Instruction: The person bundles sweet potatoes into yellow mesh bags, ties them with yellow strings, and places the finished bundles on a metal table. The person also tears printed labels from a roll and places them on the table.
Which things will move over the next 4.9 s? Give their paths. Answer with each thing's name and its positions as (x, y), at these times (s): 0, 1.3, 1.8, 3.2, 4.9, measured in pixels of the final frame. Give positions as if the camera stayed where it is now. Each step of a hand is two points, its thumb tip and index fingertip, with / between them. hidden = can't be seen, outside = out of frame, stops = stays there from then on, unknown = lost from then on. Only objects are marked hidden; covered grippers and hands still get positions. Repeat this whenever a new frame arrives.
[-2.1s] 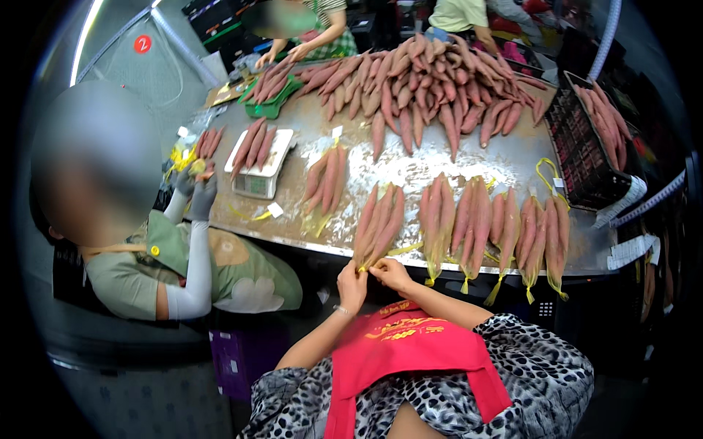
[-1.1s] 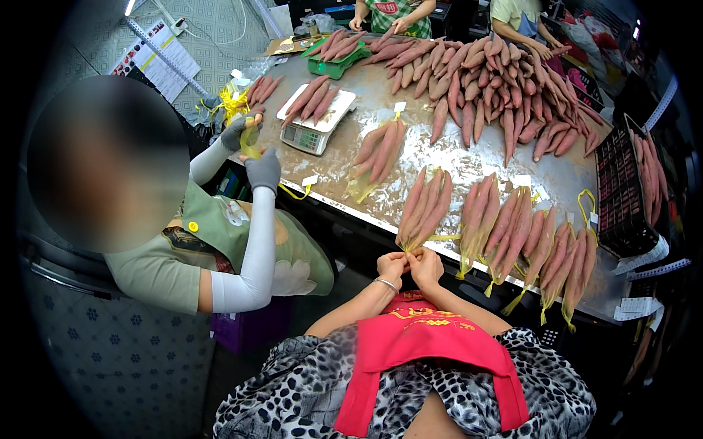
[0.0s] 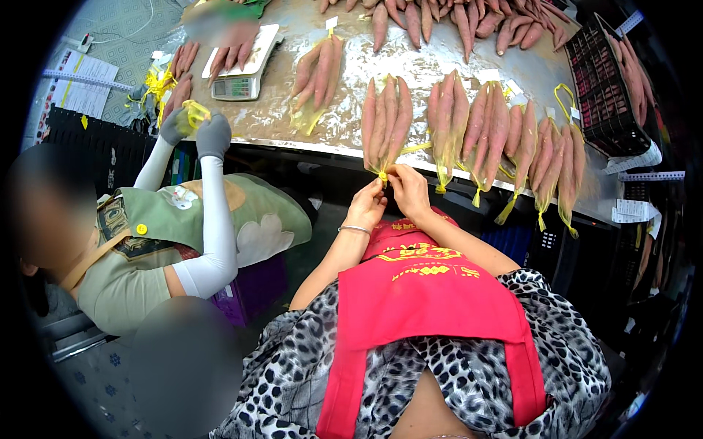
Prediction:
yellow mesh bag of sweet potatoes: (386, 123) (384, 124) (388, 122) (417, 113) (417, 113)
yellow mesh bag of sweet potatoes: (317, 76) (317, 76) (317, 76) (318, 78) (363, 118)
left hand: (378, 179)/(380, 178) (378, 179)/(378, 177) (381, 177)/(377, 173) (303, 115)/(305, 119) (362, 173)/(366, 172)
right hand: (392, 175)/(392, 172) (384, 174)/(387, 175) (388, 173)/(386, 180) (351, 123)/(347, 137) (371, 183)/(378, 195)

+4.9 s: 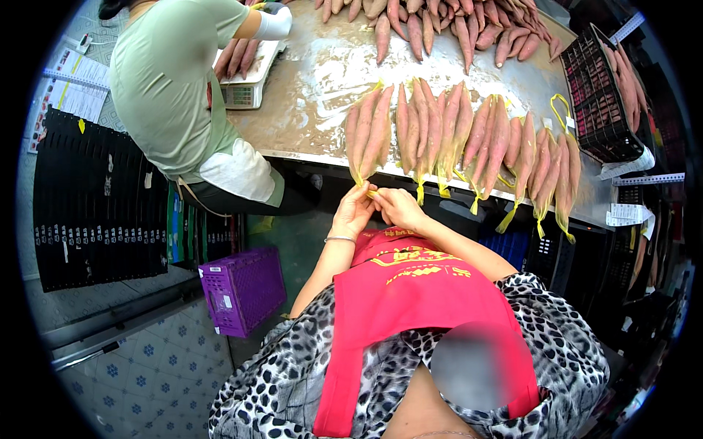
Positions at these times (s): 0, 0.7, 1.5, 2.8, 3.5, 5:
left hand: (366, 185)/(369, 183) (340, 157)/(341, 148) (332, 186)/(337, 176) (372, 191)/(378, 187) (371, 186)/(376, 182) (367, 188)/(368, 186)
right hand: (375, 195)/(382, 206) (356, 149)/(356, 148) (324, 158)/(328, 154) (379, 188)/(386, 191) (381, 181)/(385, 182) (376, 187)/(377, 194)

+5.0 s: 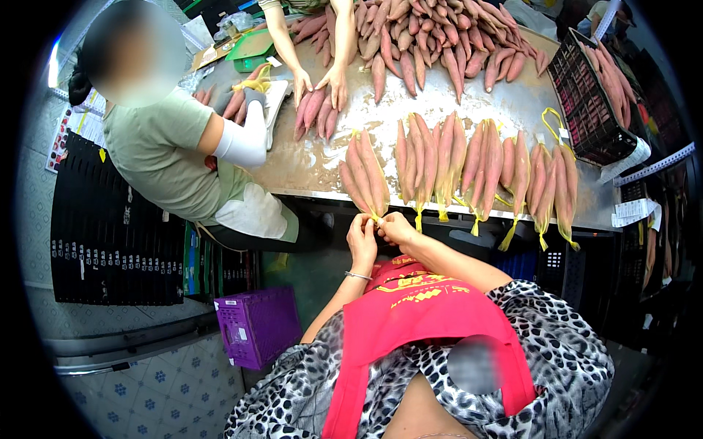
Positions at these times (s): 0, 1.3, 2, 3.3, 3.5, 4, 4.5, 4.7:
yellow mesh bag of sweet potatoes: (416, 158) (416, 158) (416, 158) (463, 151) stops
yellow mesh bag of sweet potatoes: (364, 176) (386, 162) (390, 157) (434, 161) stops
yellow mesh bag of sweet potatoes: (449, 157) (449, 157) (449, 157) (488, 154) stops
yellow mesh bag of sweet potatoes: (482, 168) (482, 168) (482, 168) (521, 165) stops
yellow mesh bag of sweet potatoes: (515, 169) (515, 169) (518, 164) (546, 169) stops
left hand: (370, 221)/(370, 219) (393, 181)/(362, 153) (396, 179)/(364, 151) (449, 168)/(416, 149) (410, 167)/(398, 160) (340, 210)/(340, 205) (185, 130)/(185, 124) (206, 122)/(204, 115)
right hand: (377, 220)/(378, 226) (452, 226)/(463, 209) (515, 181)/(536, 177) (490, 154)/(488, 137) (488, 150)/(488, 133) (421, 177)/(418, 166) (323, 206)/(321, 204) (308, 216)/(306, 215)

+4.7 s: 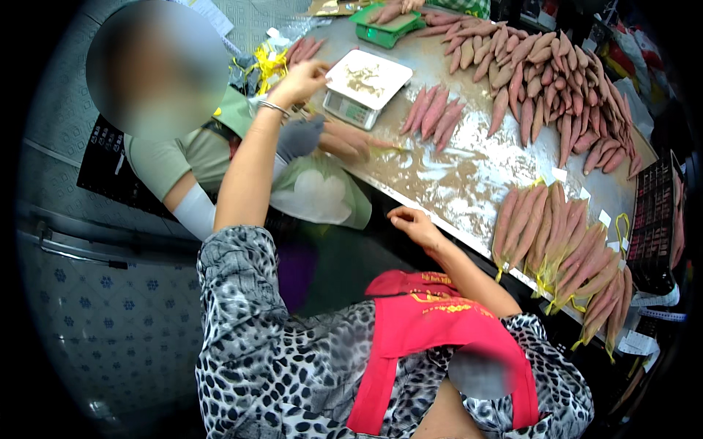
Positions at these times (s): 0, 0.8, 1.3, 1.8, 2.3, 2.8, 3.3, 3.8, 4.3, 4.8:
yellow mesh bag of sweet potatoes: (346, 142) (346, 142) (490, 126) (490, 172) (495, 172) (495, 174) (494, 175) (493, 179) (486, 189) (478, 189)
left hand: (326, 80)/(324, 71) (380, 71)/(382, 69) (461, 8)/(463, 19) (443, 209)/(443, 213) (466, 208)/(466, 211) (477, 190)/(488, 203) (463, 223)/(457, 237) (466, 206)/(480, 231) (473, 232)/(474, 231) (453, 219)/(452, 212)
right hand: (392, 221)/(389, 218) (424, 157)/(388, 171) (501, 146)/(459, 132) (483, 211)/(475, 211) (495, 205)/(489, 211) (493, 222)/(486, 232) (490, 233)/(480, 237) (471, 227)/(468, 228) (473, 249)/(472, 255) (465, 215)/(468, 218)

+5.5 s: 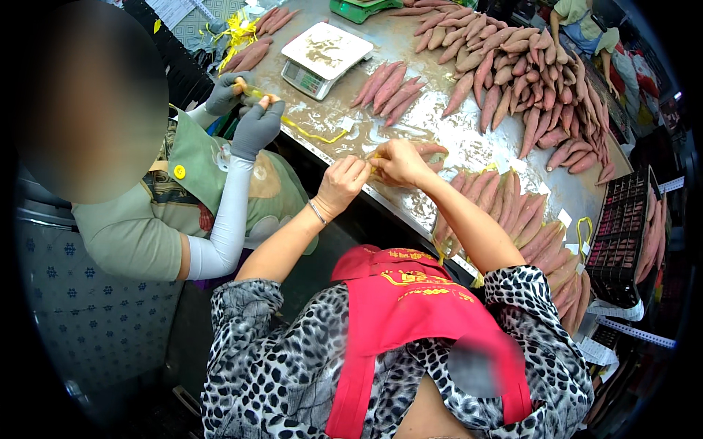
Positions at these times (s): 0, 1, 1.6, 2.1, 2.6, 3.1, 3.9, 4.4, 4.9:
yellow mesh bag of sweet potatoes: (416, 159) (413, 164) (409, 175) (409, 176) (406, 178) (411, 178) (432, 178) (426, 178) (409, 169)
yellow mesh bag of sweet potatoes: (546, 245) (546, 245) (546, 245) (546, 245) (546, 245) (546, 245) (546, 245) (546, 245) (541, 259)
left hand: (363, 175)/(368, 167) (354, 200)/(355, 198) (386, 220)/(386, 218) (386, 224)/(386, 220) (385, 223)/(386, 219) (391, 219)/(395, 220) (408, 207)/(402, 189) (418, 184)/(401, 159) (419, 172)/(397, 148)
right hand: (374, 161)/(378, 163) (363, 173)/(362, 169) (389, 221)/(394, 225) (389, 224)/(395, 228) (393, 222)/(398, 223) (403, 220)/(407, 219) (387, 242)/(393, 246) (498, 216)/(519, 213) (537, 241)/(553, 236)

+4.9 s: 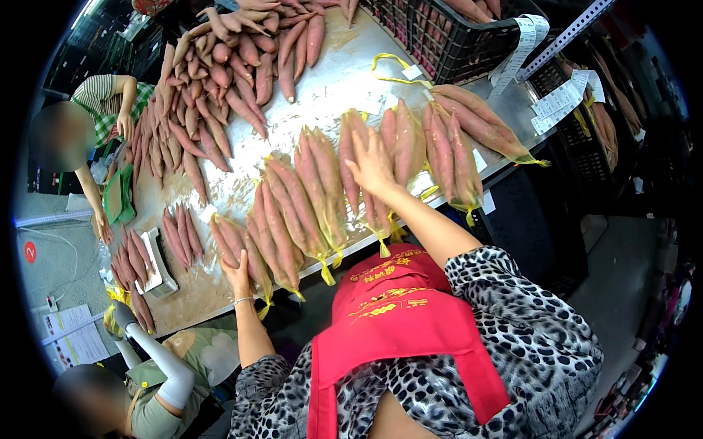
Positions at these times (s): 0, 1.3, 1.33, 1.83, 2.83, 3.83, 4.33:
yellow mesh bag of sweet potatoes: (451, 155) (451, 155) (451, 155) (444, 137) stops
yellow mesh bag of sweet potatoes: (480, 122) (473, 121) (474, 123) (482, 140) stops
strip of white printed labels: (520, 52) (520, 52) (520, 52) (520, 52) (523, 45) (403, 138) (342, 178)
left hand: (244, 251)/(225, 252) (241, 252)/(222, 252) (240, 252)/(221, 253) (253, 179)/(239, 170) (126, 211)/(118, 202) (410, 108)/(405, 87) (321, 140)/(320, 124)
right hand: (351, 159)/(358, 132) (472, 120)/(484, 108) (472, 122)/(485, 110) (479, 117)/(486, 112) (531, 53)/(526, 52) (421, 180)/(411, 165) (409, 229)/(399, 221)

